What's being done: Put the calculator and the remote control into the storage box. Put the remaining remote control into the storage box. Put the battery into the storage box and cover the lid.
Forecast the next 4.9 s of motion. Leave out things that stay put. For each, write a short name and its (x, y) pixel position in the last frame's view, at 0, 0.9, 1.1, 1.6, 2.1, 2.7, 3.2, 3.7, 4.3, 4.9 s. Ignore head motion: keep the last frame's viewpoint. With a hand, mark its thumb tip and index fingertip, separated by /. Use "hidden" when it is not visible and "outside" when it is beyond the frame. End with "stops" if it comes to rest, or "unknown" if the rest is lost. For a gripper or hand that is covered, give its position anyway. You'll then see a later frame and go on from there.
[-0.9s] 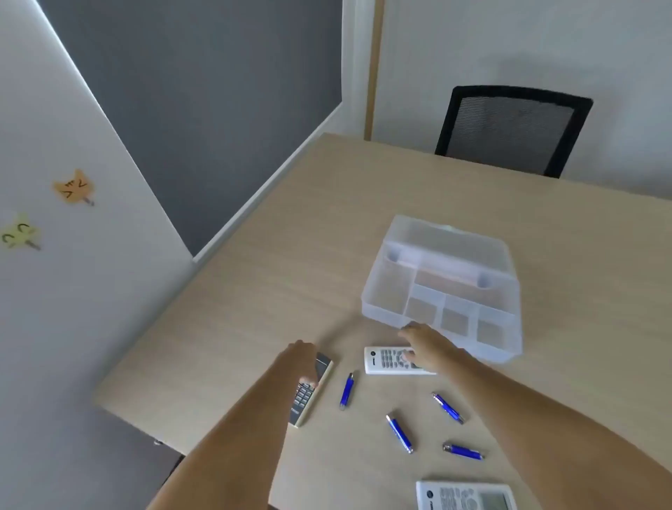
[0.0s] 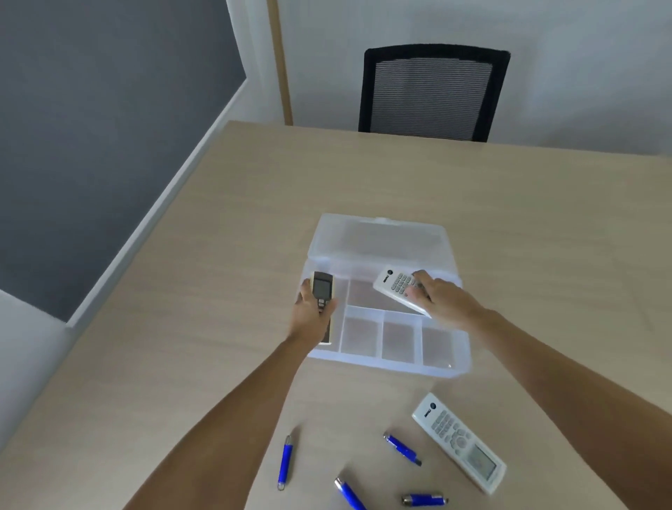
dark calculator with keypad: (322, 305) (332, 321) stops
white remote control: (405, 291) (382, 303) (386, 306) (386, 306) hidden hidden hidden hidden hidden hidden
white remote control: (459, 443) (459, 443) (459, 443) (460, 437) (541, 359) (469, 290) (379, 297) (387, 298) stops
white remote control: outside outside outside outside (397, 321) (384, 304) hidden hidden hidden hidden
blue battery: (286, 463) (286, 463) (286, 463) (286, 463) (286, 463) (286, 463) (286, 463) (286, 463) (358, 484) (363, 380)
blue battery: (351, 495) (351, 495) (351, 495) (351, 495) (351, 495) (351, 495) (351, 495) (351, 495) (358, 506) (368, 380)
blue battery: (402, 449) (402, 449) (402, 449) (402, 449) (402, 449) (402, 449) (402, 449) (402, 449) (418, 476) (451, 354)
blue battery: (424, 499) (424, 499) (424, 499) (424, 499) (424, 499) (424, 499) (424, 499) (424, 499) (423, 501) (459, 352)
left hand: (333, 299)/(314, 283) (325, 316)/(317, 302) (367, 386)/(370, 364) outside (415, 319)/(403, 301) (389, 302)/(392, 291) (296, 305)/(287, 290) (283, 326)/(276, 324) outside/(356, 480) (367, 386)/(366, 394)
right hand: (410, 288)/(414, 282) (393, 296)/(384, 285) (443, 324)/(437, 324) (462, 469)/(476, 429) (535, 370)/(537, 347) (478, 281)/(472, 275) (388, 283)/(379, 282) (380, 318)/(379, 309) (433, 491)/(437, 497) (453, 351)/(464, 368)

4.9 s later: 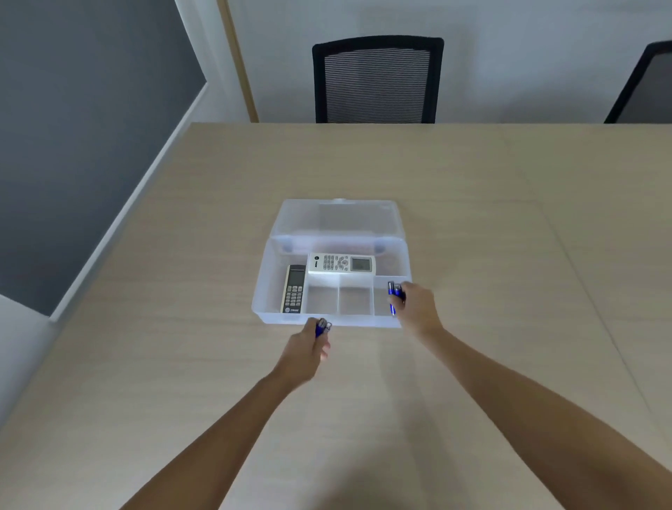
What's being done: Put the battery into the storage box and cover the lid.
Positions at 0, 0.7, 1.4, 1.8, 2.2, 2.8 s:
blue battery: (319, 328) (386, 288) (378, 297) (378, 297) (378, 297) hidden
blue battery: (324, 329) (389, 292) (384, 298) (384, 298) (384, 298) hidden
translucent storage box lid: (338, 219) (338, 219) (338, 217) (342, 199) (339, 212) (338, 272)
left hand: (322, 332)/(322, 338) (385, 294)/(397, 294) (359, 290)/(344, 260) (311, 312)/(258, 275) (302, 298)/(258, 277) (297, 310)/(269, 294)
right hand: (395, 297)/(402, 307) (407, 266)/(411, 258) (385, 238)/(397, 242) (386, 242)/(394, 231) (441, 178)/(410, 196) (367, 313)/(411, 283)

